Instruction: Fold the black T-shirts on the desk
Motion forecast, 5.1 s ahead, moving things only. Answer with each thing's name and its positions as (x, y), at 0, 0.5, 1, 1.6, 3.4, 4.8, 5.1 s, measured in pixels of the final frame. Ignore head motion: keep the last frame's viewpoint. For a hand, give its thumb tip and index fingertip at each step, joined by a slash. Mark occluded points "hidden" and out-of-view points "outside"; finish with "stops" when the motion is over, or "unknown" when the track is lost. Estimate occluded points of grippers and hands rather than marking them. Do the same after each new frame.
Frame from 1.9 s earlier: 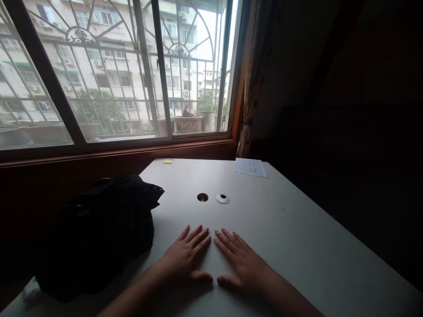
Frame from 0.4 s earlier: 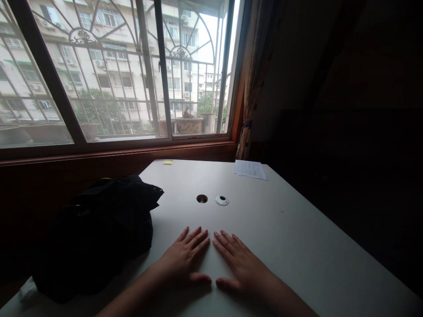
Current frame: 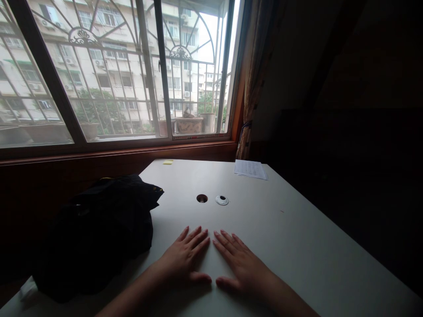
black T-shirt with white LIFE lettering and yellow-white graphic: (105, 221) (105, 221) (105, 221) (105, 221) (233, 260) (224, 265) (223, 266)

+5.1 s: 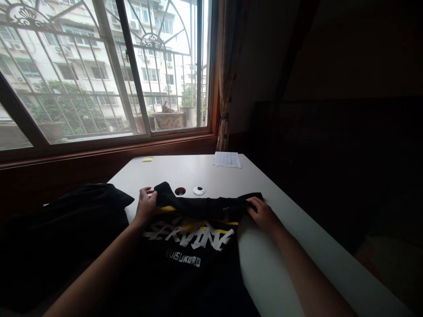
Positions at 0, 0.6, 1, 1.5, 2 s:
black T-shirt with white LIFE lettering and yellow-white graphic: (195, 248) (194, 253) (195, 254) (188, 253) (186, 263)
left hand: (156, 192)/(154, 190) (207, 225)/(207, 209) (214, 239)/(200, 206) (189, 219)/(190, 190) (228, 273)/(241, 230)
right hand: (247, 207)/(243, 205) (236, 233)/(222, 231) (231, 212)/(228, 208) (222, 244)/(216, 246) (211, 240)/(201, 235)

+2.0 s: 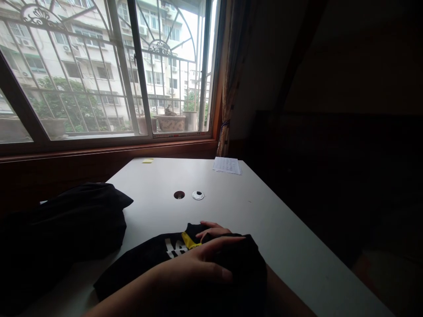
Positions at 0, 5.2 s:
right hand: (211, 247)/(201, 241) outside

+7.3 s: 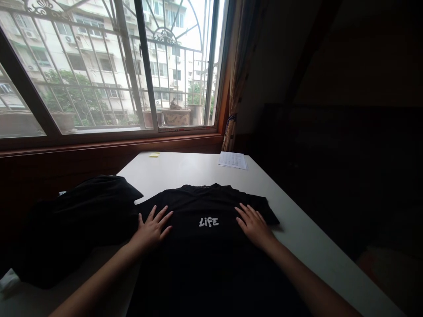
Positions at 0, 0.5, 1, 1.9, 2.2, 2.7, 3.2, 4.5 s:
black T-shirt with white LIFE lettering and yellow-white graphic: (209, 255) (209, 259) (212, 257) (210, 249) (211, 250) (212, 253) (212, 249) (208, 244)
left hand: (170, 227)/(173, 213) (173, 209)/(172, 201) (185, 203)/(182, 194) (180, 196)/(175, 187) (176, 201)/(171, 191) (168, 196)/(169, 195) (168, 192)/(169, 193) (196, 199)/(193, 189)
right hand: (238, 219)/(236, 209) (262, 206)/(266, 200) (279, 210)/(281, 211) (223, 201)/(225, 192) (224, 203)/(225, 193) (223, 201)/(223, 195) (192, 193)/(193, 183) (221, 196)/(218, 191)

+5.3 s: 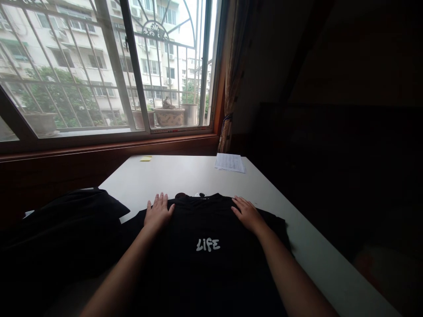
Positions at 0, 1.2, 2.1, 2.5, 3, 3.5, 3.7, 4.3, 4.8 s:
left hand: (174, 205)/(166, 195) (177, 203)/(176, 194) (222, 199)/(220, 188) (221, 199)/(220, 196) (220, 201)/(223, 199) (216, 203)/(223, 195) (217, 201)/(223, 194) (223, 212)/(223, 201) (194, 210)/(197, 198)
right hand: (232, 207)/(231, 200) (268, 215)/(265, 207) (270, 216)/(266, 210) (272, 217)/(273, 219) (273, 218)/(274, 220) (274, 219)/(275, 221) stops

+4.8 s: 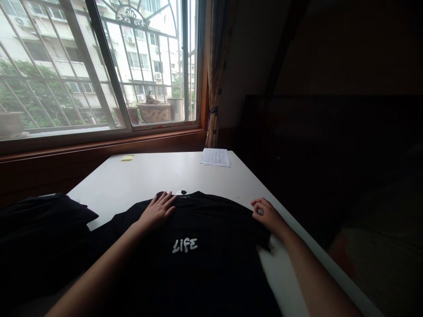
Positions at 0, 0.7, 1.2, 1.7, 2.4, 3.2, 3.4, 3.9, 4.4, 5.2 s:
left hand: (174, 208)/(177, 196) (160, 209)/(165, 203) (168, 221)/(172, 206) (166, 217)/(165, 204) (166, 215)/(160, 202) (167, 216)/(178, 207) (171, 211)/(180, 201) (174, 207)/(180, 199) (173, 209)/(182, 201) (176, 210)/(182, 201)
right hand: (256, 213)/(257, 215) (232, 206)/(229, 201) (177, 213)/(175, 202) (181, 213)/(181, 200) (186, 211)/(185, 199) (186, 212)/(181, 202) stops

